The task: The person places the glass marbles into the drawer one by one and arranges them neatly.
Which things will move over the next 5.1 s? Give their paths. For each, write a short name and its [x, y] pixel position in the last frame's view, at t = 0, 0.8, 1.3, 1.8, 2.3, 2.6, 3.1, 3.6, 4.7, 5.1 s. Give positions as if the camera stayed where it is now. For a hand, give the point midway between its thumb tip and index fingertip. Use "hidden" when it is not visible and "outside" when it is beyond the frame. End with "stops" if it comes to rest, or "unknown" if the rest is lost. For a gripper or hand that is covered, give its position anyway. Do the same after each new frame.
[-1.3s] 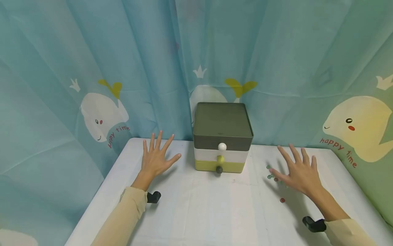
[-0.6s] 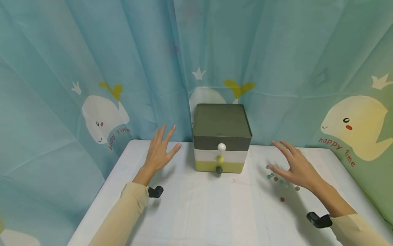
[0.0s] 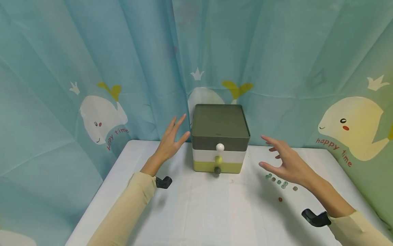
dark green drawer with white knob: [220, 143] [220, 143] [220, 143] [219, 142] [219, 142] [220, 142] [220, 142] [219, 146] [220, 156] [220, 160]
left hand: [187, 124] [195, 123] stops
right hand: [263, 152] [232, 155] [221, 152] [218, 151] [217, 149] [217, 149] [218, 149] [217, 154] [218, 176] [218, 182]

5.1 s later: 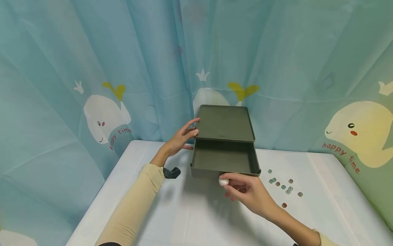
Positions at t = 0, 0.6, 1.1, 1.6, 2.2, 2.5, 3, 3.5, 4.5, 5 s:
right hand: [223, 186] [223, 192] [223, 192] [239, 202] [269, 199] [277, 196] [285, 202] [284, 206] stops

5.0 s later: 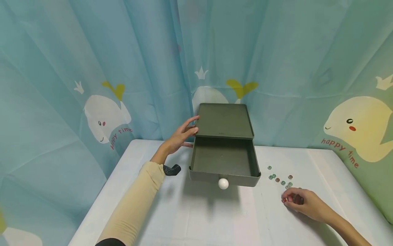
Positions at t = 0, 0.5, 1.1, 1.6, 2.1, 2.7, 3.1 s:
red glass marble: [284, 200] [286, 197] [289, 179] [292, 165] [288, 154] [275, 138] [253, 132]
right hand: [285, 202] [287, 201] [290, 183] [294, 169] [290, 159] [277, 142] [256, 136]

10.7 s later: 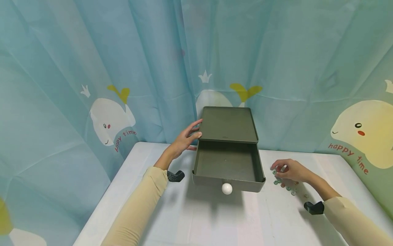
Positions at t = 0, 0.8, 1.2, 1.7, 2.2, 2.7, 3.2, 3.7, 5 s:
green glass marble: [274, 172] [274, 173] [274, 173] [275, 173] [277, 162] [277, 151] [277, 141] [277, 137] [236, 135]
right hand: [274, 174] [274, 175] [274, 175] [276, 175] [278, 165] [277, 154] [278, 145] [278, 140] [239, 138]

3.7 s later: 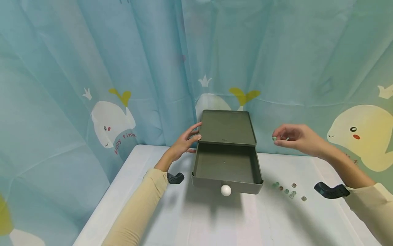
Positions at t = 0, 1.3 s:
green glass marble: [274, 139] [235, 137]
right hand: [276, 142] [238, 140]

